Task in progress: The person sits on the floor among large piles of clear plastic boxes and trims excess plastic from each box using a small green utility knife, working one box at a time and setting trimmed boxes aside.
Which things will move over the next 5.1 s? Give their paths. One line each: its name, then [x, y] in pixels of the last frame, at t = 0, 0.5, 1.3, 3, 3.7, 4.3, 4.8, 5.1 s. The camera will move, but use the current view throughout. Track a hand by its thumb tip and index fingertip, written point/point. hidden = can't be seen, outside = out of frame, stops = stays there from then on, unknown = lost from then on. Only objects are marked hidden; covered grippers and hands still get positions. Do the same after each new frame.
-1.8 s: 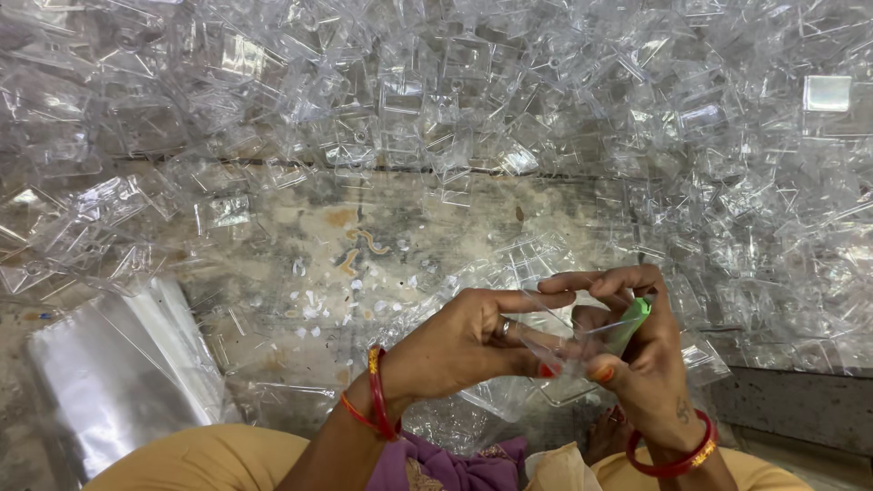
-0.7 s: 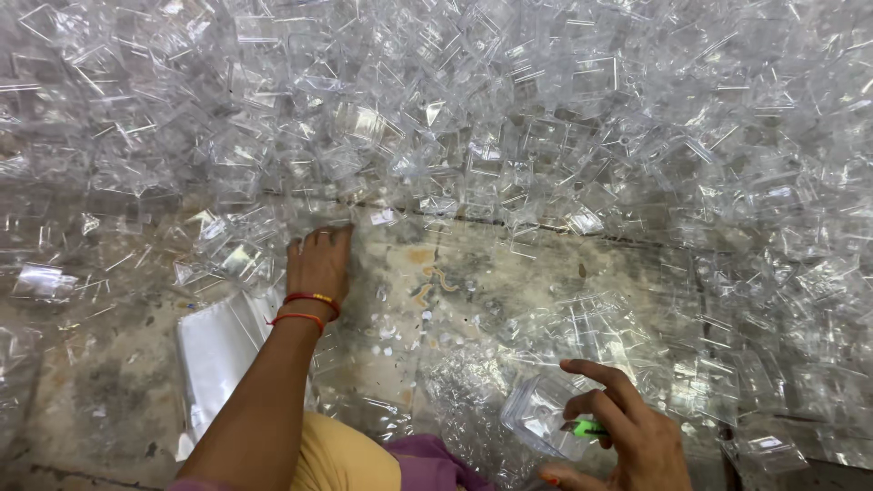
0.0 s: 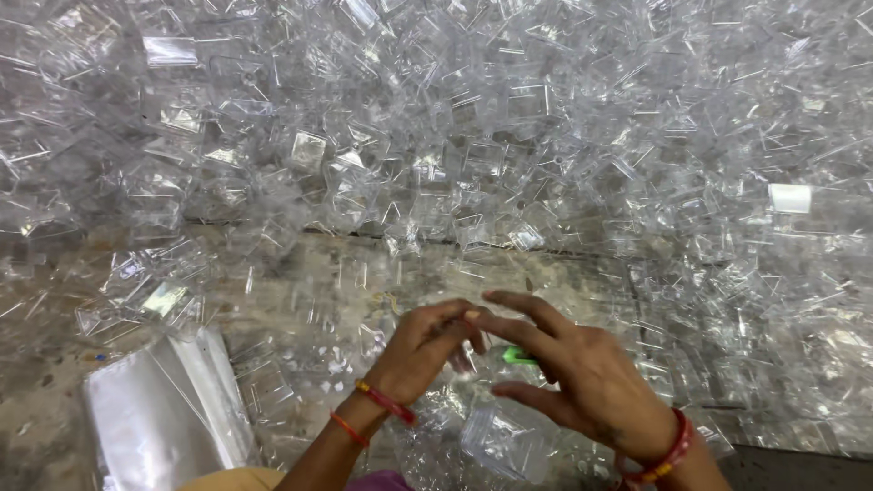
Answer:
green utility knife: [518, 356] [557, 340] [553, 331] hidden outside outside outside [535, 461]
stack of nested clear plastic boxes: [506, 436] [506, 436] [506, 436] outside outside outside hidden hidden
clear plastic box: [464, 348] [514, 338] [488, 344] hidden hidden hidden hidden hidden
clear plastic box: hidden hidden hidden hidden [348, 350] [380, 366] [453, 459] [448, 456]
left hand: [469, 321]/[490, 318] [504, 375]/[507, 316] [483, 384]/[506, 301] [406, 354]/[405, 288] [374, 360]/[357, 318] [375, 374]/[386, 322] outside/[455, 384] outside/[451, 386]
right hand: [497, 398]/[493, 316] [506, 363]/[525, 306] [515, 386]/[542, 334] outside outside outside outside outside/[526, 467]

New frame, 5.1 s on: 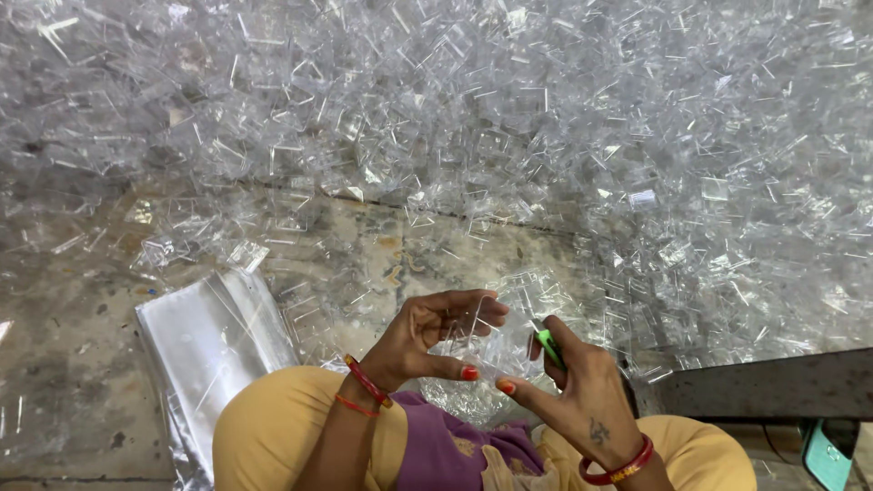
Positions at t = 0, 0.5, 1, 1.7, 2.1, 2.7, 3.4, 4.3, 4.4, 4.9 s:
green utility knife: [548, 345] [571, 365] [539, 331] [552, 358] [533, 309] [521, 299] [521, 306] [518, 308] [533, 305] [516, 294]
clear plastic box: [488, 341] [489, 331] [489, 347] [492, 336] [485, 320] [472, 305] [485, 332] [487, 339] [485, 334] [486, 328]
left hand: [470, 379]/[491, 292] [472, 362]/[509, 296] [450, 336]/[511, 311] [462, 339]/[503, 291] [493, 357]/[498, 283] [484, 341]/[482, 268] [485, 367]/[491, 293] [481, 374]/[492, 303] [480, 372]/[491, 300] [480, 356]/[481, 285]
right hand: [501, 383]/[539, 354] [521, 396]/[559, 382] [519, 407]/[528, 320] [527, 369]/[544, 370] [500, 373]/[542, 328] [493, 333]/[518, 312] [539, 322]/[531, 297] [540, 323]/[533, 300] [545, 322]/[539, 298] [532, 310]/[525, 285]

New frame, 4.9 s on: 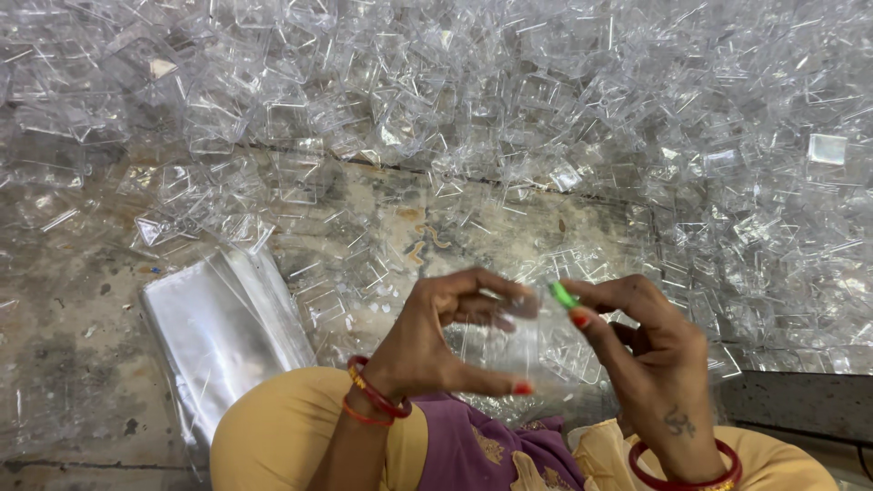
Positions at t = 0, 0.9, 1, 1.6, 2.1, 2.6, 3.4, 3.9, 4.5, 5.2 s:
green utility knife: [563, 296] [503, 325] [498, 328] [461, 335] [454, 335] [451, 325] [452, 313] [454, 316] [475, 334] [469, 356]
clear plastic box: [525, 344] [433, 297] [435, 297] [419, 287] [439, 289] [436, 288] [428, 283] [430, 282] [435, 294] [428, 308]
left hand: [516, 380]/[519, 286] [398, 237]/[397, 278] [402, 241]/[398, 259] [423, 241]/[410, 210] [441, 241]/[432, 218] [435, 240]/[425, 214] [417, 235]/[407, 205] [416, 234]/[402, 202] [423, 235]/[421, 189] [404, 235]/[411, 189]
right hand: [583, 318]/[575, 285] [516, 334]/[491, 303] [511, 334]/[487, 308] [429, 349]/[470, 342] [431, 339]/[464, 356] [425, 349]/[479, 352] [418, 348]/[483, 344] [421, 349]/[473, 339] [439, 351]/[427, 350] [445, 359]/[438, 365]

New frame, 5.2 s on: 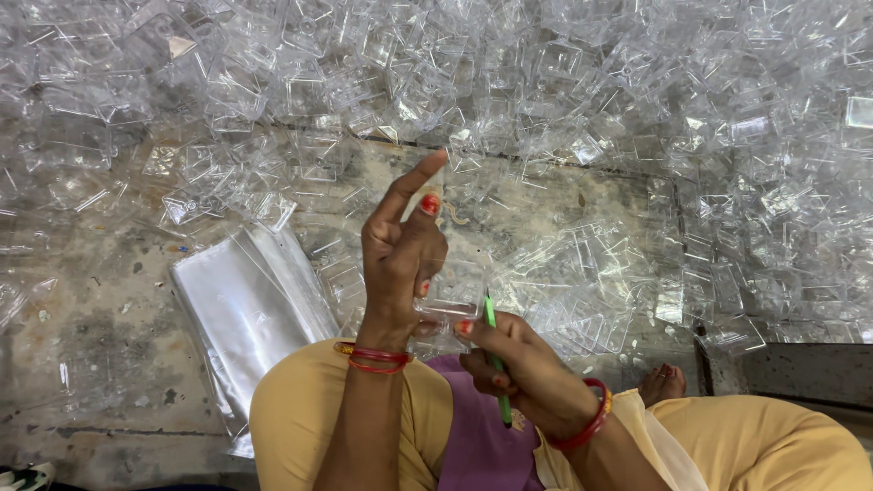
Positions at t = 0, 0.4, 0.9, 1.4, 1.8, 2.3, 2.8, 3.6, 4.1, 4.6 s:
green utility knife: [492, 327] [503, 311] [505, 307] [497, 308] [506, 306] [529, 291] [503, 302] [493, 336] [491, 332] [516, 318]
clear plastic box: [453, 280] [461, 279] [451, 274] [450, 274] [444, 270] [433, 276] [434, 278] [444, 285] [442, 285] [449, 266]
left hand: [430, 206]/[435, 161] [458, 230]/[453, 176] [444, 222]/[433, 185] [440, 226]/[429, 188] [437, 228]/[425, 185] [418, 227]/[413, 174] [424, 232]/[419, 183] [462, 254]/[462, 221] [458, 250]/[458, 223] [467, 222]/[444, 191]
right hand: [470, 330]/[462, 336] [455, 328]/[458, 308] [437, 332]/[462, 291] [439, 331]/[461, 294] [451, 318]/[470, 286] [480, 298]/[485, 293] [511, 295]/[504, 312] [461, 348]/[505, 358] [461, 344]/[507, 363] [465, 328]/[475, 290]

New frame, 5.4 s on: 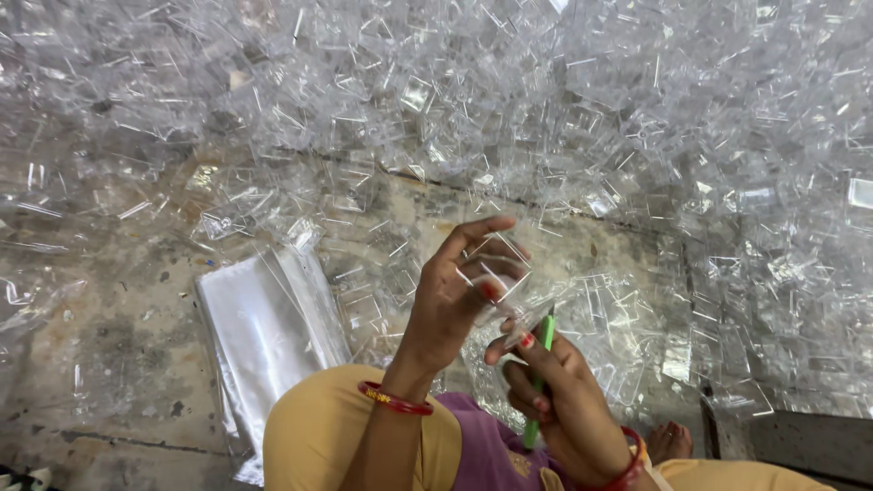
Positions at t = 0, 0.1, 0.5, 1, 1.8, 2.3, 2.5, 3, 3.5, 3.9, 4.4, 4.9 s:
green utility knife: [543, 348] [558, 353] [559, 331] [537, 343] [548, 330] [582, 316] [588, 311] [797, 416] [720, 349] [560, 248] [557, 238] [675, 262]
stack of nested clear plastic boxes: hidden hidden hidden hidden hidden hidden hidden hidden [672, 406] [601, 373] [592, 371] [592, 371]
clear plastic box: [496, 277] [495, 289] [502, 316] [503, 318] [504, 321] [491, 277] [492, 271] [648, 347] [678, 385] hidden hidden hidden
clear plastic box: hidden hidden hidden hidden hidden hidden hidden hidden hidden hidden [527, 241] [597, 268]
left hand: [493, 286]/[509, 225] [473, 264]/[508, 236] [485, 259]/[532, 281] [490, 257]/[534, 288] [506, 267]/[537, 296] [530, 281]/[496, 237] [529, 286]/[487, 225] [655, 408]/[675, 304] [647, 428]/[672, 366] [608, 408]/[644, 309] [559, 253]/[541, 207] [555, 250]/[556, 232]
right hand: [538, 332]/[521, 336] [564, 317]/[534, 314] [582, 352]/[566, 319] [562, 360]/[549, 334] [574, 334]/[578, 313] [598, 327]/[583, 293] [607, 325]/[595, 294] [767, 411]/[757, 380] [700, 350]/[687, 327] [537, 266]/[549, 239] [551, 249]/[555, 236] [641, 254]/[640, 245]

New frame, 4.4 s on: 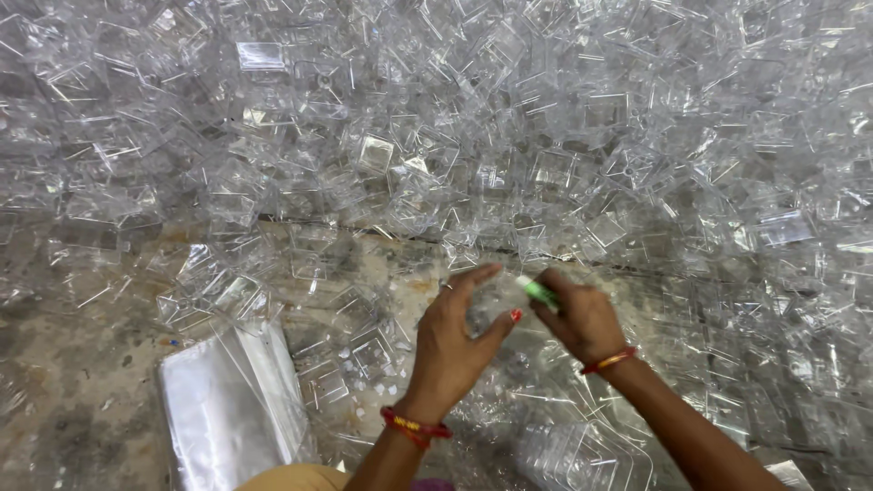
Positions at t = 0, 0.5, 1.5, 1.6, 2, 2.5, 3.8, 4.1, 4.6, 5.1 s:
green utility knife: [540, 293] [664, 328] [611, 315] [606, 318] [599, 342] [597, 365] [619, 345] [589, 357] [588, 355] [623, 336]
clear plastic box: [507, 297] [575, 336] [554, 357] [537, 350] [537, 355] [532, 340] [521, 317] [535, 323] [538, 319] [530, 326]
left hand: [524, 326]/[503, 272] [524, 318]/[528, 295] [522, 307]/[560, 315] [512, 298]/[555, 324] [513, 304]/[555, 342] [492, 291]/[540, 320] [534, 324]/[519, 264] [542, 332]/[526, 276] [552, 340]/[518, 275] [554, 359]/[510, 254]
right hand: [534, 306]/[539, 291] [624, 319]/[623, 307] [615, 324]/[594, 303] [617, 326]/[590, 312] [560, 414]/[598, 355] [568, 372]/[591, 385] [582, 355]/[618, 385] [547, 388]/[594, 376] [553, 373]/[583, 364] [568, 349]/[570, 348]

